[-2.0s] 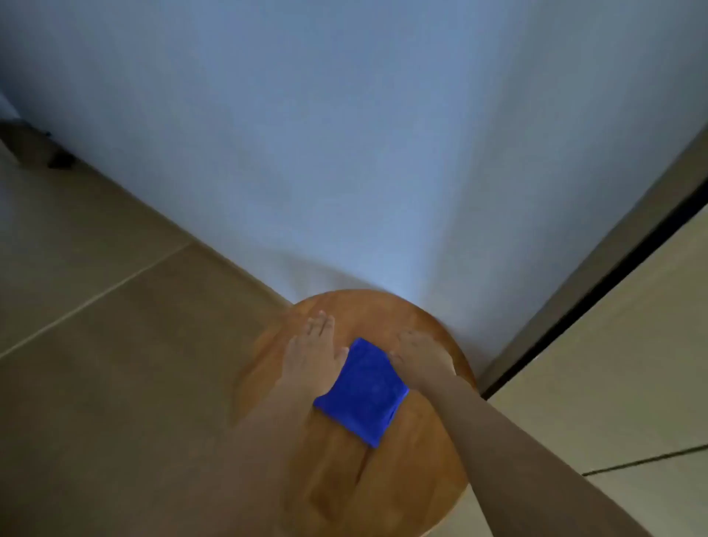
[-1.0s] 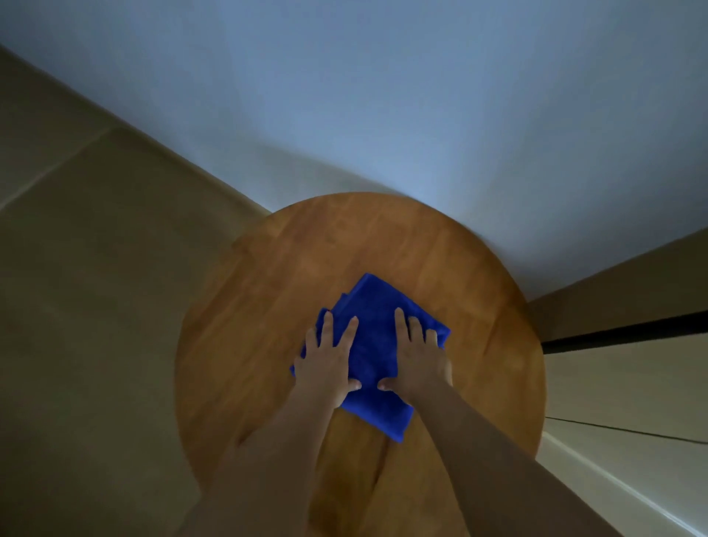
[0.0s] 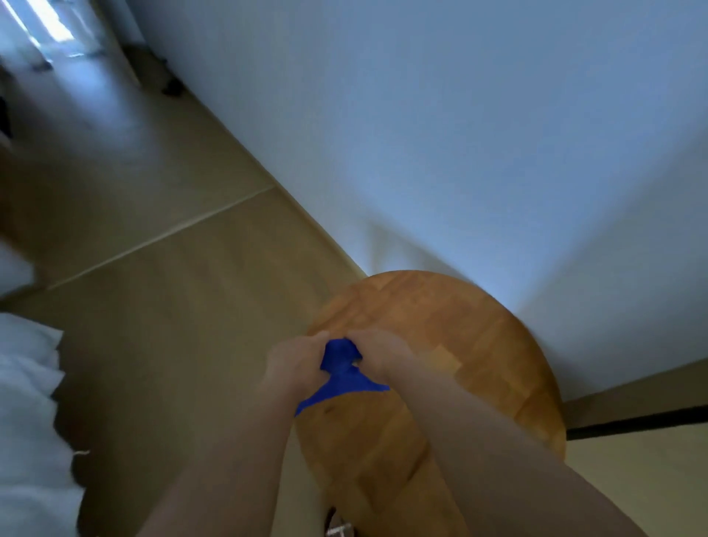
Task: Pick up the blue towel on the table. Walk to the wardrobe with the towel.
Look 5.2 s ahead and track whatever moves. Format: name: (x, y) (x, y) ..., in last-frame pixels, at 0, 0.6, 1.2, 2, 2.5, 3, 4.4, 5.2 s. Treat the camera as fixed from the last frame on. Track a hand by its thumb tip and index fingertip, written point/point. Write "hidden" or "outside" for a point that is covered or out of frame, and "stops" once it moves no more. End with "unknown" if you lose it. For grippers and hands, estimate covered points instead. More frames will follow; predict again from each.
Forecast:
blue towel: (340, 373) (145, 332) (58, 271) (88, 130) (55, 85) (48, 60) outside outside
left hand: (319, 362)/(321, 353) (101, 330)/(92, 324) (21, 269)/(17, 263) (60, 115)/(55, 113) (28, 68)/(23, 68) (22, 38)/(16, 38) outside outside
right hand: (357, 355)/(352, 351) (145, 310)/(140, 306) (51, 246)/(48, 242) (81, 101)/(79, 101) (43, 58)/(42, 58) (38, 34)/(36, 33) outside outside

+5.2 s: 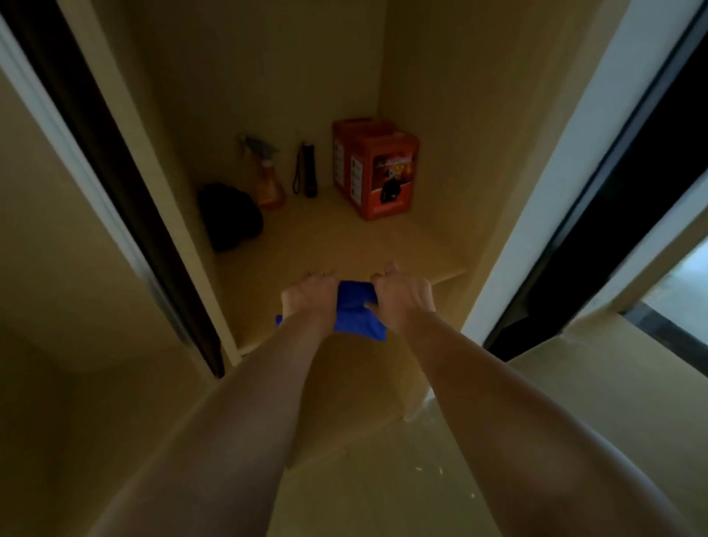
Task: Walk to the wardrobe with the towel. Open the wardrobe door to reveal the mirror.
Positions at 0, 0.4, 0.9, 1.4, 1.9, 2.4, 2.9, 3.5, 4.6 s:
blue towel: (350, 309) (323, 257) (314, 280) (310, 286) (320, 287) stops
tall framed mirror: (83, 199) (83, 199) (83, 199) (83, 199) (78, 143) (78, 129) (66, 156) (49, 241) (106, 228)
left hand: (322, 307)/(333, 282) (298, 269)/(308, 240) (298, 311)/(293, 268) (252, 304)/(249, 289) (170, 322)/(156, 303) (155, 306)/(151, 287) (131, 345)/(150, 331) (138, 474)/(166, 478) outside/(152, 491)
right hand: (366, 298)/(379, 288) (348, 264)/(341, 234) (346, 296)/(332, 261) (300, 287)/(292, 283) (189, 309)/(174, 286) (157, 285)/(162, 257) (148, 310)/(159, 305) (150, 443)/(167, 409) (305, 441)/(313, 423)

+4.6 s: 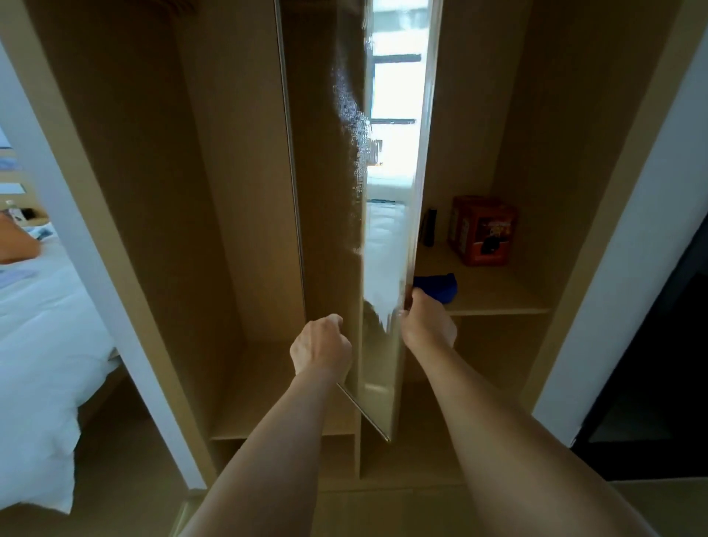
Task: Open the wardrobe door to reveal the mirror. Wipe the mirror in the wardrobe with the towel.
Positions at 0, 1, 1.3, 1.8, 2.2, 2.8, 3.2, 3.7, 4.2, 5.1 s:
blue towel: (431, 288) (431, 288) (431, 288) (431, 288) (431, 288) (432, 285) (428, 291) (445, 294) (467, 323) (422, 306)
tall framed mirror: (360, 199) (354, 182) (351, 173) (348, 164) (348, 121) stops
left hand: (328, 328)/(336, 310) (285, 244)/(262, 259) (281, 239)/(265, 253) (280, 244)/(269, 254) (343, 265)/(342, 275) (443, 310)/(438, 281) (446, 311)/(434, 285) (455, 285)/(453, 294) (459, 303)/(460, 331) (409, 267)/(420, 284)
right hand: (403, 308)/(408, 303) (432, 272)/(435, 273) (419, 263)/(422, 266) (404, 257)/(422, 253) (428, 274)/(436, 262) (446, 291)/(448, 269) (440, 285)/(452, 282) (460, 298)/(458, 305) (481, 321)/(480, 324) (425, 267)/(417, 289)

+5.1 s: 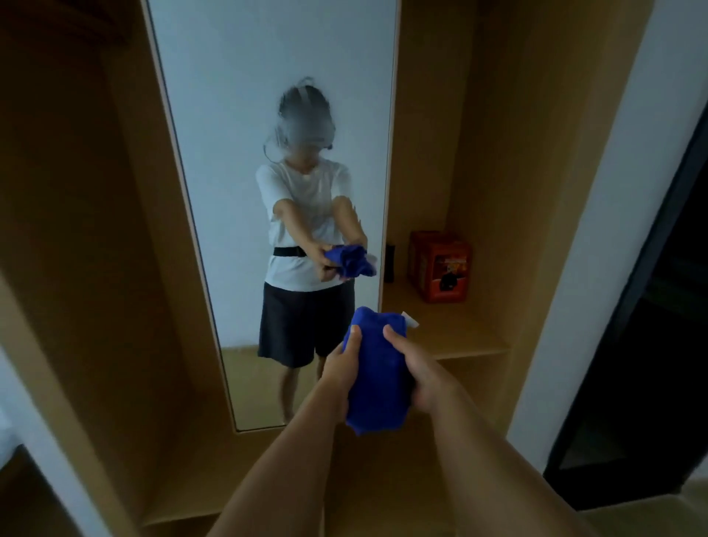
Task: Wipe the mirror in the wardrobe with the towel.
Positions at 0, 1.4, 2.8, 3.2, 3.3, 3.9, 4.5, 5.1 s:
blue towel: (377, 370) (228, 54) outside outside outside outside outside outside
left hand: (361, 327)/(375, 344) (145, 36)/(149, 34) (150, 45)/(174, 78) (149, 46)/(178, 81) (149, 46)/(180, 81) (146, 44)/(181, 73) (144, 44)/(183, 79) (144, 44)/(179, 82)
right hand: (377, 329)/(372, 349) (229, 8)/outside outside outside outside outside outside outside

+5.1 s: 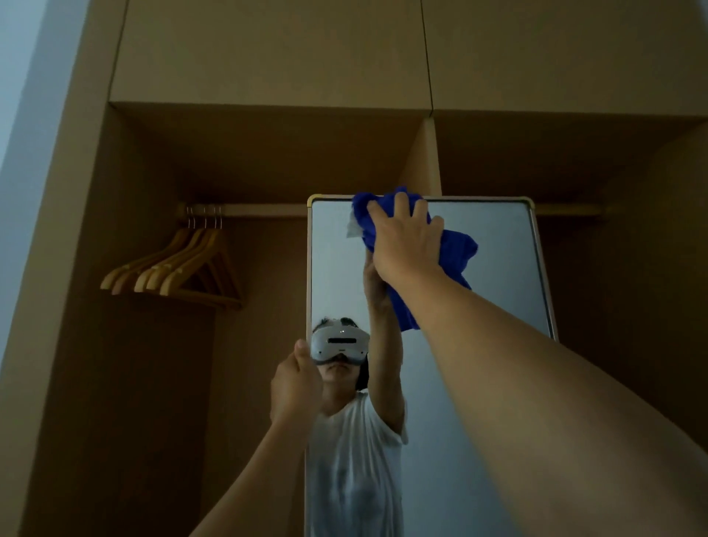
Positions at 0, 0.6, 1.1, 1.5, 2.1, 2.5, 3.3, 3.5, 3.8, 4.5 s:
blue towel: (409, 252) (417, 261) (518, 266) (524, 265) (537, 342) (525, 345) (494, 294) (474, 291) (403, 320) (370, 268)
right hand: (378, 243)/(377, 202) (388, 254)/(388, 207) (490, 241)/(502, 206) (496, 237)/(516, 207) (515, 307)/(540, 279) (494, 316)/(524, 275) (461, 277)/(492, 226) (439, 281)/(463, 238) (364, 328)/(371, 277) (335, 278)/(324, 229)

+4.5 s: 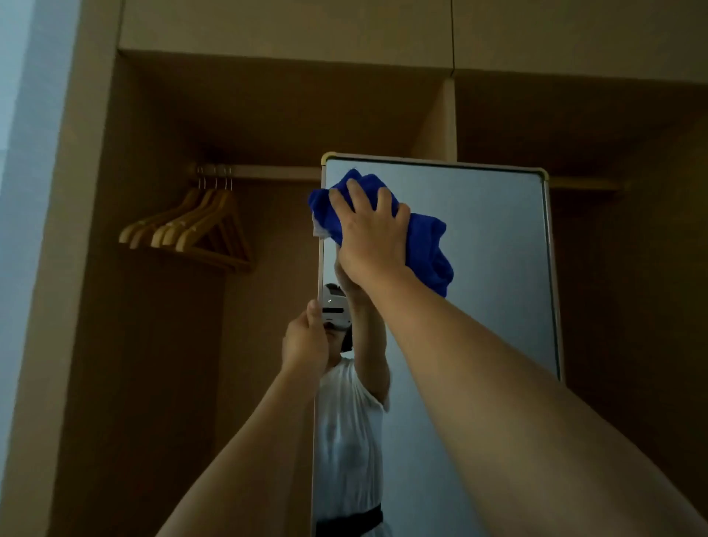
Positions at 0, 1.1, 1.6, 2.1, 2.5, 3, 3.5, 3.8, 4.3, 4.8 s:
blue towel: (381, 233) (392, 379) (424, 293) (425, 383) (479, 281) (472, 326) (527, 350) (537, 338) (517, 389) (483, 386)
left hand: (310, 297)/(321, 320) (303, 326)/(323, 348) (305, 329)/(321, 361) (303, 328)/(321, 354) (301, 329)/(321, 361) (304, 330)/(321, 358) (303, 330)/(319, 361) (304, 329)/(319, 359) (305, 330)/(322, 357) (305, 368)/(319, 403)
right hand: (346, 241)/(337, 191) (356, 392)/(335, 360) (397, 314)/(385, 263) (397, 395)/(382, 348) (448, 291)/(451, 234) (438, 332)/(444, 280) (493, 340)/(521, 293) (510, 320)/(532, 275) (482, 392)/(496, 338) (447, 389)/(460, 333)

